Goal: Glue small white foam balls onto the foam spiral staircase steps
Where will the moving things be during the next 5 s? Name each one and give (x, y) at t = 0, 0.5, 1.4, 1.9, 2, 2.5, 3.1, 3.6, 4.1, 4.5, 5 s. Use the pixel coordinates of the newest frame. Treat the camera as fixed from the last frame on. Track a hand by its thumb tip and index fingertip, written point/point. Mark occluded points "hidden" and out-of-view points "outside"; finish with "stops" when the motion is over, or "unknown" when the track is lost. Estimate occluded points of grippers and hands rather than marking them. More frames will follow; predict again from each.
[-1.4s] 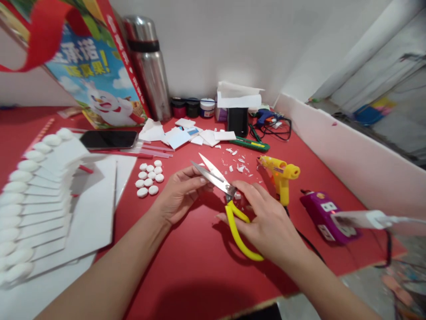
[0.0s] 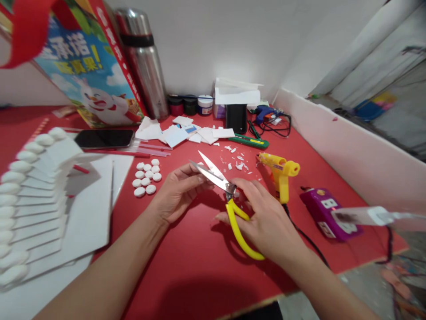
scissors with yellow and red handles: (232, 201) (239, 193) (235, 189) (222, 193) (226, 197) stops
left hand: (208, 177)/(207, 173) (207, 176)/(208, 166) (207, 174)/(205, 169) (204, 173)/(204, 164) (204, 173)/(202, 167) (207, 172)/(205, 152) (209, 175)/(204, 151) (207, 174)/(201, 152) (208, 177)/(206, 152) (207, 171)/(201, 157) (206, 175)/(200, 158)
right hand: (220, 213)/(231, 185) (231, 193)/(238, 186) (235, 189)/(242, 178) (223, 192)/(231, 193) (230, 177)/(235, 185) (210, 169)/(209, 161) (212, 164)/(212, 171) (208, 170)/(209, 168) (211, 166)/(212, 169) (209, 171)/(212, 168) (209, 175)/(211, 175)

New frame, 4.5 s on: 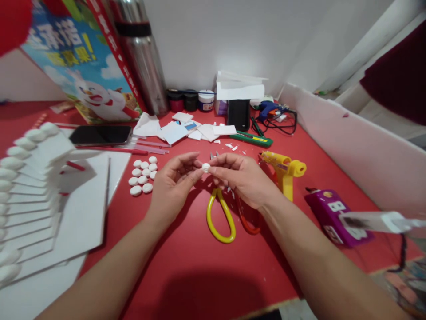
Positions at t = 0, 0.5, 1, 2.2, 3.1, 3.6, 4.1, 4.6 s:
small white foam ball: (206, 167) (205, 171) (209, 167) (201, 168) (202, 170) (202, 176) hidden hidden
left hand: (205, 170)/(200, 155) (205, 174)/(199, 156) (210, 176)/(206, 157) (205, 171)/(201, 158) (206, 172)/(200, 166) (205, 177)/(205, 168) (169, 169)/(169, 173) (198, 162)/(196, 147)
right hand: (207, 170)/(211, 167) (207, 174)/(210, 174) (212, 167)/(215, 172) (214, 158)/(215, 163) (217, 150)/(217, 169) (234, 162)/(233, 164) (237, 152)/(237, 159) (220, 150)/(226, 173)

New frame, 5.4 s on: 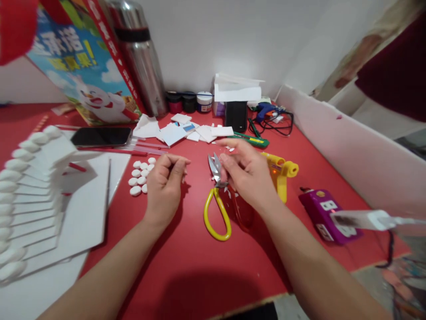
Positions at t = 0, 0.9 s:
scissors with yellow and red handles: (222, 195) (245, 208)
left hand: (186, 161)/(187, 167) (207, 166)/(220, 171)
right hand: (219, 157)/(215, 151) (247, 240)/(235, 214)

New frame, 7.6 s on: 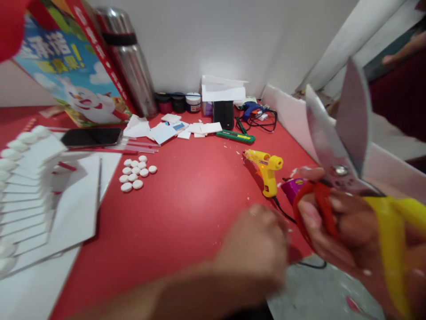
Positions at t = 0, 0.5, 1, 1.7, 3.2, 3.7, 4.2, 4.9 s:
scissors with yellow and red handles: hidden hidden (242, 185) (235, 182) (233, 168) stops
bunch of white foam balls: (134, 173) (134, 173) (134, 173) (134, 173) hidden hidden (194, 159) (197, 152)
white foam spiral staircase: (39, 200) (39, 200) (39, 200) (39, 200) (39, 200) hidden hidden (162, 170)

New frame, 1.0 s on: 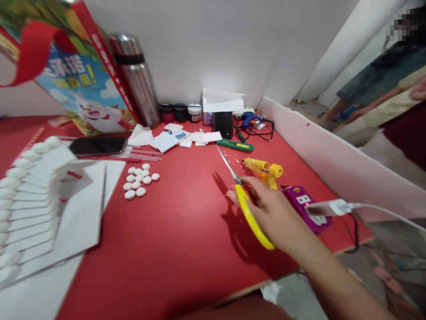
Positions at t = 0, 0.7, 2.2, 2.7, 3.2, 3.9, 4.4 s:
scissors with yellow and red handles: (242, 193) (235, 191) (233, 176) stops
bunch of white foam balls: (137, 180) (137, 180) hidden hidden (196, 168) (199, 161) (199, 161)
white foam spiral staircase: (43, 209) (43, 209) (43, 209) hidden hidden (166, 178) (166, 178)
left hand: (306, 319)/(306, 306) (214, 192)/(212, 208) (46, 211)/outside unknown
right hand: (230, 197)/(233, 189) (225, 177)/(224, 200) (144, 182)/(147, 176) (178, 167)/(183, 164) (200, 161)/(200, 171) (191, 175)/(203, 185) (179, 170)/(185, 196)

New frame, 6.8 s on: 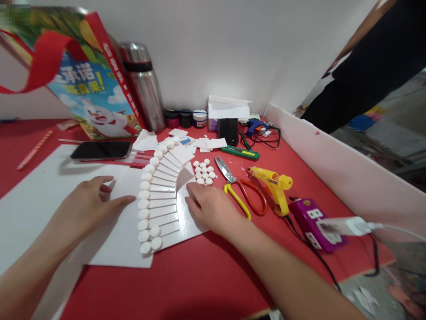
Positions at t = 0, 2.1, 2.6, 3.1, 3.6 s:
white foam sheet: (112, 216) (78, 218) stops
right hand: (190, 198)/(191, 198) (195, 195)/(193, 193) (187, 184)/(195, 196) (198, 180)/(206, 189) (195, 183)/(199, 194)

